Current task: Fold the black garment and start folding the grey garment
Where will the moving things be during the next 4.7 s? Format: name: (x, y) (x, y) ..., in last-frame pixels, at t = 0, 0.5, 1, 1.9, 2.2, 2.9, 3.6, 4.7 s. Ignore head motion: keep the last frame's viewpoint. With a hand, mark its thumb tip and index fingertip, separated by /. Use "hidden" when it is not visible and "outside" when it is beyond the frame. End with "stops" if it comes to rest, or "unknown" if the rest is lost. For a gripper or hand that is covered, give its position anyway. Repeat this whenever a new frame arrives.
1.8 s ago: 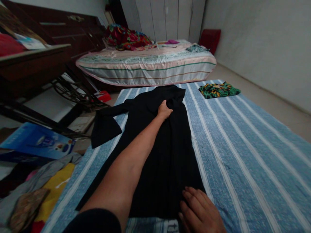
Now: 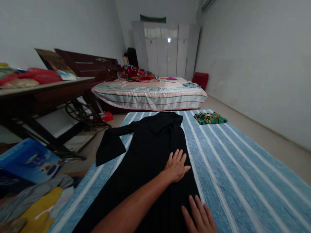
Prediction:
black long-sleeved garment: (153, 162) (152, 143) (154, 136) (165, 136) (164, 139) (154, 139) (157, 132) (154, 137)
left hand: (190, 167)/(186, 155) (187, 171)/(185, 155) (177, 138)/(177, 142) (177, 115)/(177, 116) (175, 116)/(176, 116) (163, 123)/(158, 119) (148, 121)/(145, 123) (150, 127)/(146, 129)
right hand: (183, 222)/(183, 206) (176, 136)/(172, 136) (172, 140)/(170, 139) stops

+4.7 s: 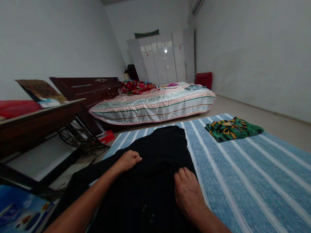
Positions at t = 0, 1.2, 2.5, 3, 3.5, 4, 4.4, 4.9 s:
black long-sleeved garment: (150, 177) (165, 177) (168, 178) (160, 181) (159, 182) (154, 178) (152, 181) (152, 185)
left hand: (141, 160)/(136, 164) (182, 129)/(182, 131) (183, 130)/(187, 129) (188, 144)/(189, 140) (188, 143)/(188, 138) (170, 145)/(169, 140) (150, 167)/(147, 156) (143, 170)/(141, 173)
right hand: (179, 184)/(175, 180) (178, 186)/(175, 177) (179, 183)/(175, 173) (179, 183)/(175, 174) (184, 173)/(182, 165) (181, 175)/(181, 167) stops

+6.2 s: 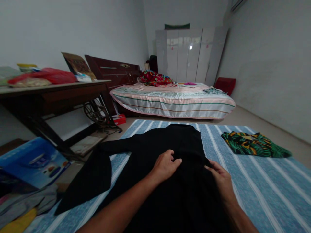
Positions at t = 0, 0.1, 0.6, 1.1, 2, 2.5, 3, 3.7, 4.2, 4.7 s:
black long-sleeved garment: (171, 183) (171, 182) (162, 168) (160, 172) (174, 184) (176, 183) (174, 181) (170, 170) (171, 166) (170, 166)
left hand: (181, 161)/(177, 155) (183, 160)/(178, 155) (195, 162)/(199, 158) (207, 165)/(213, 165) (194, 148)/(192, 149) (198, 146)/(196, 149) (191, 136)/(196, 145) (192, 135)/(190, 137) (191, 136)/(189, 134) (193, 130)/(190, 130)
right hand: (205, 167)/(203, 161) (208, 165)/(206, 159) (205, 164)/(208, 156) (203, 171)/(200, 162) unknown

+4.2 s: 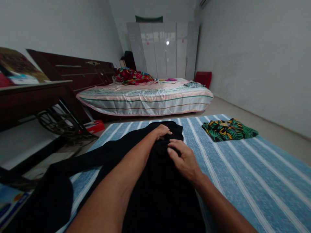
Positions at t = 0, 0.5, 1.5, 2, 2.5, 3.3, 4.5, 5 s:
black long-sleeved garment: (152, 173) (152, 172) (155, 176) (159, 183) (147, 184) (133, 193) (139, 192) (140, 189)
left hand: (172, 134)/(171, 132) (174, 128)/(172, 128) (181, 127)/(179, 127) (180, 127)/(182, 125) (174, 146)/(174, 143) outside/(175, 215) (89, 183)/(91, 179) (11, 200)/(28, 198)
right hand: (170, 151)/(166, 148) (172, 158)/(168, 154) (166, 165)/(165, 153) (165, 166)/(164, 155) (165, 166)/(164, 155) (166, 167)/(166, 157) (170, 158)/(171, 148) (169, 158)/(170, 149)

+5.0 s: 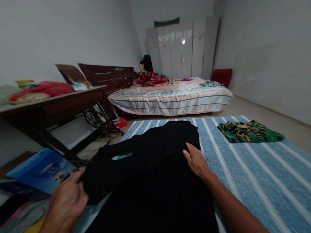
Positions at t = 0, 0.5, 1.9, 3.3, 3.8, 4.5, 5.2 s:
black long-sleeved garment: (160, 172) (161, 171) (162, 173) (165, 187) (165, 177) (165, 177) (167, 181)
left hand: (89, 162)/(96, 163) (109, 181)/(109, 176) (163, 151)/(164, 148) (173, 162)/(173, 160) (170, 153)/(169, 156) (171, 153)/(173, 153) (177, 160)/(176, 160)
right hand: (184, 151)/(185, 143) (182, 154)/(185, 146) (180, 156)/(187, 143) (182, 157)/(186, 144) (183, 158)/(186, 144) (183, 158)/(185, 145) (186, 159)/(186, 146)

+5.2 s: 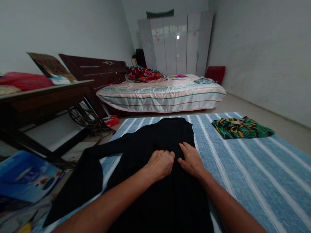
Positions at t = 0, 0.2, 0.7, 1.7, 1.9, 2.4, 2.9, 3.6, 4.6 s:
black long-sleeved garment: (160, 183) (161, 185) (161, 187) (160, 172) (160, 172) (160, 170) (160, 171) (158, 172) (156, 197)
left hand: (171, 160)/(170, 160) (167, 165)/(171, 161) (170, 167)/(173, 163) (173, 147)/(172, 145) (180, 140)/(181, 137) (185, 136)/(183, 130) (183, 136)/(183, 133) (179, 133)/(178, 132) (149, 215)/(153, 199)
right hand: (180, 158)/(180, 144) (181, 159)/(180, 144) (177, 154)/(180, 145) (176, 157)/(180, 147) (176, 156)/(178, 148) (176, 156)/(177, 148) (176, 155)/(179, 147) (176, 156)/(179, 148) (179, 159)/(182, 151)

